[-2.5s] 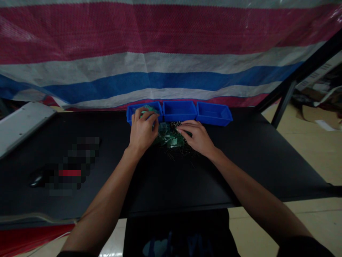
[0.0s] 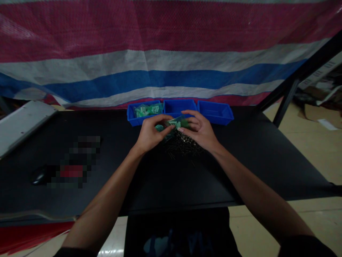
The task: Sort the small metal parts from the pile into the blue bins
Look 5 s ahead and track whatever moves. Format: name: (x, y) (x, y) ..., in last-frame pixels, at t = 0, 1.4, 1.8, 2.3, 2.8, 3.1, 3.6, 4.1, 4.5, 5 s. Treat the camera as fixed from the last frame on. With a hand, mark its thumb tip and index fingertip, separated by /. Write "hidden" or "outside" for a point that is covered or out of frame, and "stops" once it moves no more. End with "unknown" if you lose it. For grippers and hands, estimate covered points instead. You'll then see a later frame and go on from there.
small green plastic bag: (176, 124) (153, 109) hidden hidden hidden hidden hidden hidden hidden hidden
small green plastic bag: hidden (171, 133) (174, 127) (172, 123) (143, 109) (144, 108) hidden hidden hidden hidden
small green plastic bag: hidden hidden hidden hidden (162, 127) (162, 127) (163, 128) (176, 122) (177, 123) (140, 110)
left hand: (174, 125)/(174, 120) (157, 120)/(161, 116) (175, 127)/(175, 120) (169, 122)/(171, 119) (145, 119)/(149, 113) (150, 118)/(152, 112) (163, 132)/(169, 125) (169, 122)/(173, 118) (172, 124)/(173, 120) (140, 116)/(147, 113)
right hand: (178, 130)/(181, 113) (176, 138)/(172, 136) (183, 123)/(182, 124) (183, 121)/(182, 119) (185, 119)/(182, 118) (184, 119)/(181, 118) (184, 119)/(180, 119) (179, 128)/(178, 121) (178, 129)/(178, 125) (180, 126)/(178, 122)

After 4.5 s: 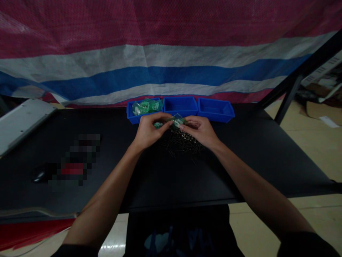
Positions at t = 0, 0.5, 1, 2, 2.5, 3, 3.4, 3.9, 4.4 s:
small green plastic bag: (177, 121) (140, 108) hidden hidden hidden hidden hidden hidden hidden
small green plastic bag: hidden (154, 131) (157, 128) (160, 124) (173, 122) (145, 104) (143, 105) stops
left hand: (172, 121)/(173, 117) (140, 114)/(147, 111) (157, 123)/(161, 119) (162, 120)/(168, 113) (177, 124)/(176, 115) (152, 112)/(155, 109) (149, 112)/(144, 112) (148, 112)/(147, 112) (151, 115)/(151, 114)
right hand: (178, 127)/(178, 123) (180, 123)/(178, 120) (181, 123)/(178, 120) (179, 125)/(177, 121) (179, 127)/(180, 124) (182, 120)/(180, 117) stops

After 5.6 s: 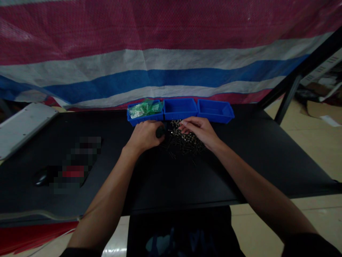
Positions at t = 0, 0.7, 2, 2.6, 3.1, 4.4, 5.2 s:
small green plastic bag: (160, 131) (167, 124) (142, 109) (142, 108) hidden hidden hidden
small green plastic bag: hidden hidden (149, 137) (149, 137) (154, 134) (153, 133) (175, 124)
left hand: (163, 134)/(164, 129) (162, 117)/(168, 112) (147, 114)/(140, 111) (149, 115)/(146, 108) (160, 142)/(161, 128) (151, 139)/(158, 135) (173, 126)/(171, 120)
right hand: (182, 122)/(179, 124) (177, 129)/(177, 121) (180, 125)/(178, 124) (180, 125)/(177, 124) (180, 125)/(177, 124) (180, 125)/(178, 124) (178, 128)/(177, 126)

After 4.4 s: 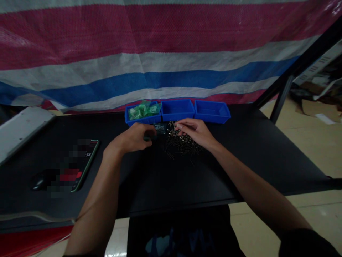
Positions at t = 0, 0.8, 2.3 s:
small green plastic bag: (151, 134) (172, 126) (145, 107)
left hand: (149, 140)/(156, 136) (170, 127)/(168, 121) (162, 112)/(158, 110)
right hand: (177, 126)/(175, 125) (175, 129)/(175, 127) (181, 119)/(178, 120)

